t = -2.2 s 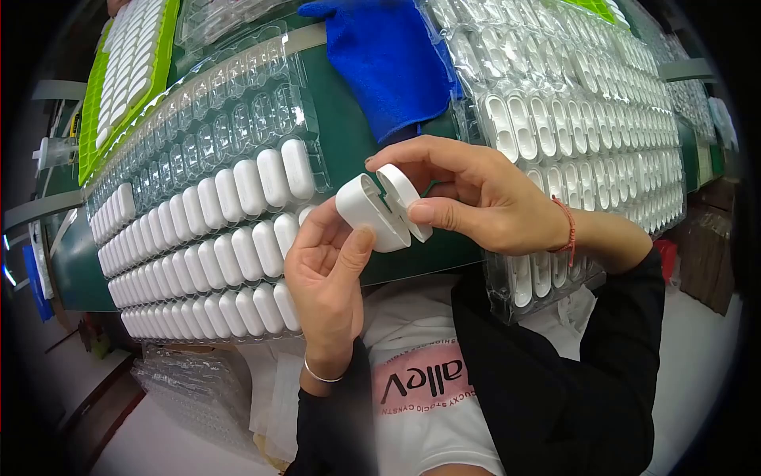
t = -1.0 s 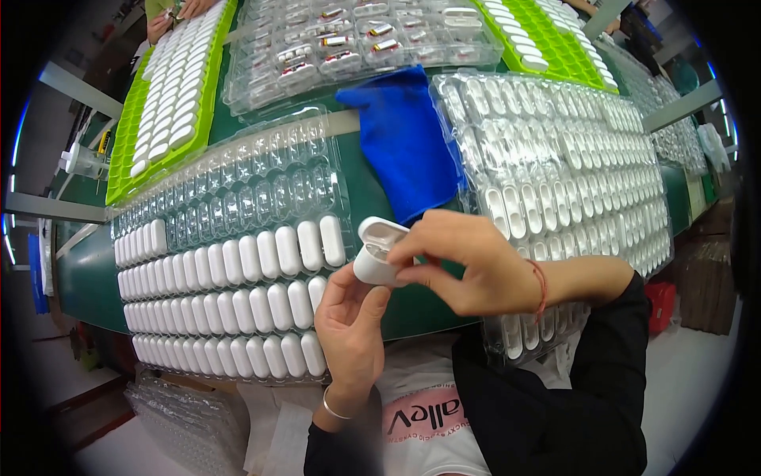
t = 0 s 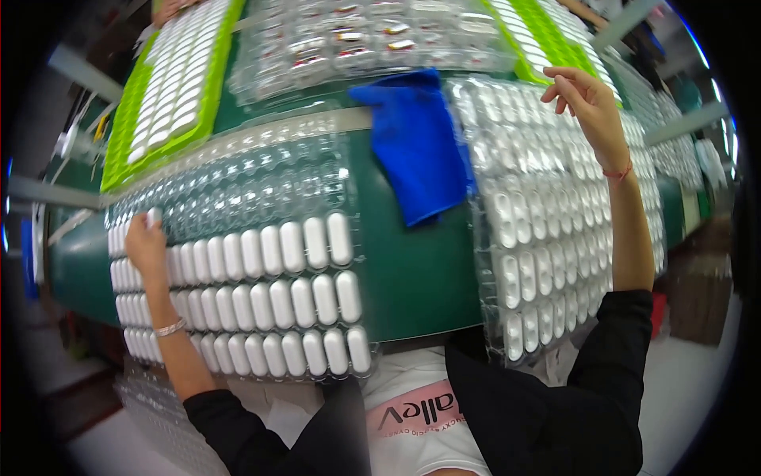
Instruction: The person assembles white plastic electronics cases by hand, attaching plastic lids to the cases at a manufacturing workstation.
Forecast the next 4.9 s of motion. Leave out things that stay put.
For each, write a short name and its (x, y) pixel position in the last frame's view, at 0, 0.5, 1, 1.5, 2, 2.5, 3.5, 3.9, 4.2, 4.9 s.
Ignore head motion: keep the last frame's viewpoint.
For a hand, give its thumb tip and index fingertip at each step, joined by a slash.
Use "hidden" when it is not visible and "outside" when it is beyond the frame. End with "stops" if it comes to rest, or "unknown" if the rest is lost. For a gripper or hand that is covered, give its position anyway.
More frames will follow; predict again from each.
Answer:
white case body: (153, 220) (353, 299) (432, 301) (395, 287) (403, 294) (404, 291) (400, 284) (411, 282) (408, 286) (402, 301)
white case lid: hidden (592, 161) (466, 264) (437, 269) (439, 277) (438, 279) (433, 280) (434, 275) (432, 277) (430, 288)
left hand: (155, 225)/(146, 217) (358, 313)/(335, 291) (431, 319)/(420, 292) (394, 303)/(383, 271) (406, 312)/(388, 282) (408, 309)/(389, 282) (398, 300)/(384, 265) (419, 303)/(400, 275) (416, 305)/(398, 278) (405, 321)/(388, 279)
right hand: (559, 81)/(545, 79) (582, 162)/(590, 164) (460, 286)/(443, 254) (440, 283)/(424, 256) (440, 283)/(422, 272) (438, 282)/(422, 273) (434, 299)/(423, 268) (430, 301)/(428, 273) (431, 303)/(429, 275) (442, 289)/(412, 271)

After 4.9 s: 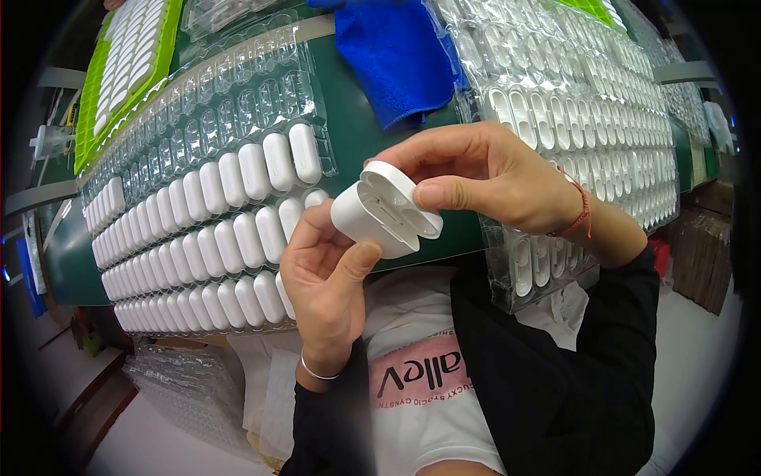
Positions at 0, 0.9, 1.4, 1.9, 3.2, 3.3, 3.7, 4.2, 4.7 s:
white case body: (370, 221) (374, 208) (359, 216) (365, 216) (364, 202) (368, 202) (374, 196) (367, 216) (294, 135)
white case lid: (402, 198) (403, 189) (402, 176) (400, 175) (398, 181) (397, 183) (395, 175) (390, 186) (296, 95)
left hand: (374, 248)/(349, 196) (371, 229)/(353, 192) (360, 233)/(341, 199) (364, 234)/(346, 198) (363, 222)/(347, 186) (366, 221)/(350, 184) (388, 219)/(360, 192) (363, 242)/(345, 188) (286, 261)/(254, 207)
right hand: (417, 196)/(376, 179) (412, 206)/(381, 165) (413, 188)/(389, 160) (412, 189)/(386, 164) (408, 200)/(388, 173) (409, 203)/(388, 172) (405, 199)/(391, 173) (403, 197)/(385, 177) (339, 137)/(328, 116)

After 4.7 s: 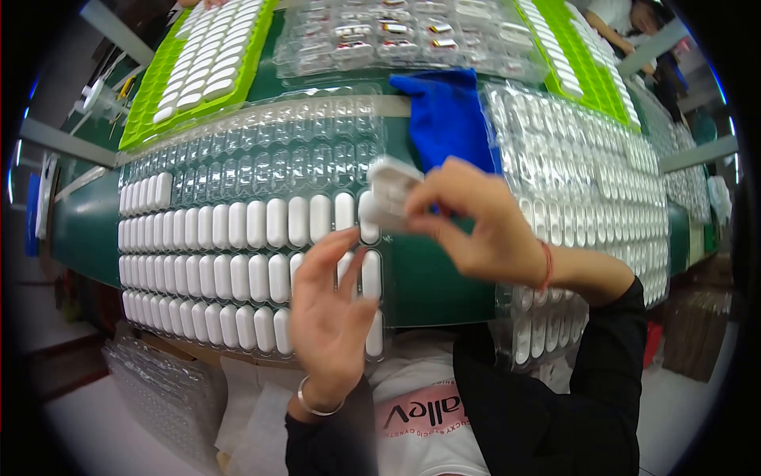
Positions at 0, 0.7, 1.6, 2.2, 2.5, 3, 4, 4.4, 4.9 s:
white case body: (386, 208) (323, 7) hidden hidden hidden hidden hidden hidden hidden
white case lid: (396, 176) outside hidden hidden hidden hidden hidden hidden hidden
white case body: (152, 192) (152, 192) (408, 287) (465, 296) (423, 283) (434, 284) (424, 277) (432, 276) (440, 272)
white case lid: hidden hidden (623, 183) (511, 252) (488, 259) (485, 262) (483, 265) (476, 264) (470, 261)
left hand: (374, 308)/(351, 259) (144, 227)/(144, 225) (414, 301)/(408, 276) (470, 311)/(462, 281) (440, 304)/(423, 271) (446, 301)/(430, 271) (428, 293)/(413, 257) (435, 291)/(420, 256) (447, 290)/(429, 264)
right hand: (421, 219)/(419, 202) (342, 9)/(339, 6) (615, 178)/(617, 176) (497, 274)/(483, 233) (491, 267)/(460, 228) (488, 271)/(457, 239) (484, 281)/(458, 250) (474, 284)/(459, 245) (471, 285)/(458, 249)

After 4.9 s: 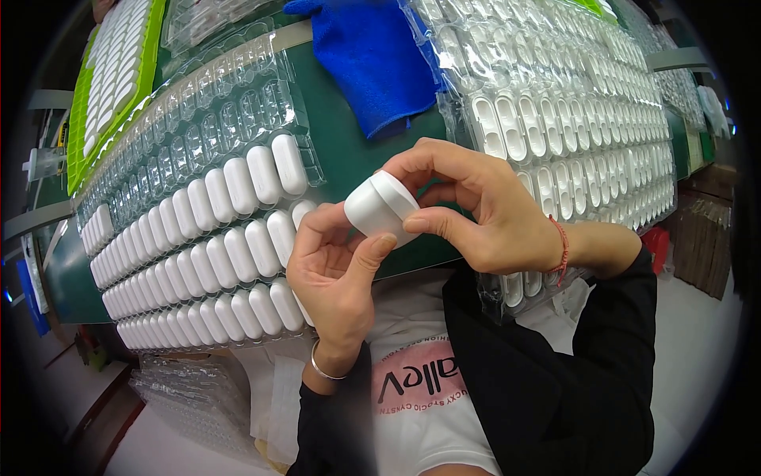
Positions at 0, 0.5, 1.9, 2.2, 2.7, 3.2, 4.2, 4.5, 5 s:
white case body: (375, 213) (372, 225) (204, 21) outside outside stops
white case lid: (396, 193) (402, 212) outside outside outside stops
white case body: (102, 221) (102, 221) (102, 221) (102, 221) (91, 219) (329, 238) (340, 225) (346, 224) (347, 226)
white case lid: hidden hidden hidden hidden hidden (590, 68) (391, 191) stops
left hand: (386, 235)/(356, 206) (391, 247)/(354, 220) (272, 266)/(249, 236) (186, 272)/(168, 259) (96, 222)/(87, 219) (312, 260)/(297, 229) (348, 253)/(319, 206) (354, 252)/(325, 206) (356, 253)/(330, 208)
right hand: (417, 222)/(384, 178) (417, 229)/(390, 193) (244, 17)/(234, 9) outside outside (589, 66)/(596, 71) (402, 200)/(360, 155) (401, 208)/(364, 169) (405, 206)/(363, 169)

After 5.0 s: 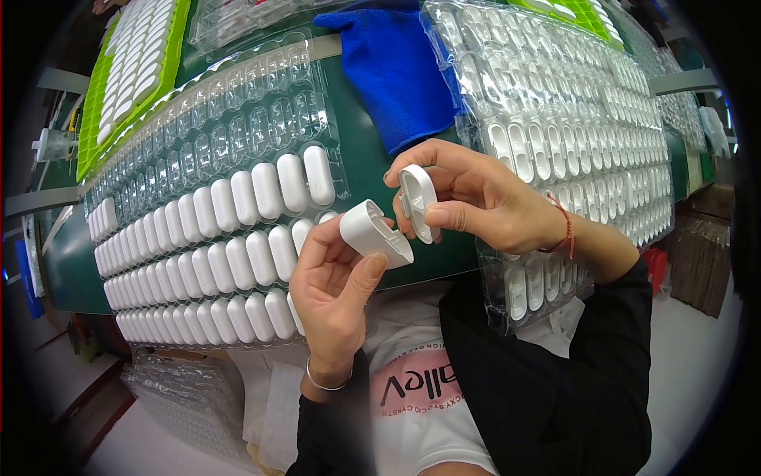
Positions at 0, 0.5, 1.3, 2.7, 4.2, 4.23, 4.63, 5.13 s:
white case body: (375, 233) (375, 225) (392, 241) outside hidden hidden hidden hidden
white case lid: (419, 203) (415, 207) (418, 218) outside hidden hidden hidden hidden
white case body: (109, 215) (109, 215) (109, 215) (109, 215) (422, 238) (417, 241) (358, 234) (370, 240)
white case lid: hidden hidden hidden hidden (453, 186) (452, 180) (420, 190) (414, 218)
left hand: (381, 258)/(357, 215) (378, 248)/(355, 207) (391, 265)/(374, 211) (202, 240)/(199, 228) (411, 258)/(394, 225) (414, 258)/(398, 226) (370, 261)/(342, 221) (387, 262)/(352, 225)
right hand: (429, 218)/(393, 182) (422, 216)/(394, 179) (426, 236)/(390, 196) outside (464, 204)/(435, 150) (455, 212)/(425, 142) (433, 201)/(399, 178) (425, 225)/(387, 212)

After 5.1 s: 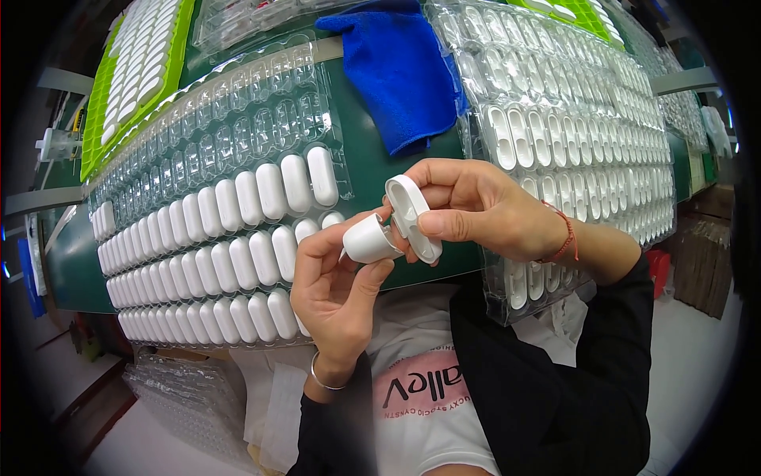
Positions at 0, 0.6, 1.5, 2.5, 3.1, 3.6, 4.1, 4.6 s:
white case body: (371, 240) (364, 237) (371, 231) (385, 250) (409, 172) outside outside outside
white case lid: (414, 218) (413, 213) (410, 218) (415, 231) (409, 129) outside outside outside
white case body: (108, 218) (108, 218) (108, 218) (108, 218) (108, 218) (108, 218) (108, 218) (190, 215)
left hand: (387, 263)/(353, 225) (368, 263)/(346, 217) (374, 257)/(357, 215) (405, 275)/(368, 239) (395, 232)/(373, 191) (354, 245)/(342, 215) (108, 232)/(101, 229) (177, 238)/(169, 212)
right hand: (424, 224)/(387, 212) (421, 229)/(394, 197) (419, 235)/(395, 204) (420, 253)/(409, 227) (448, 184)/(443, 166) outside (517, 26)/(509, 18) (642, 108)/(642, 108)

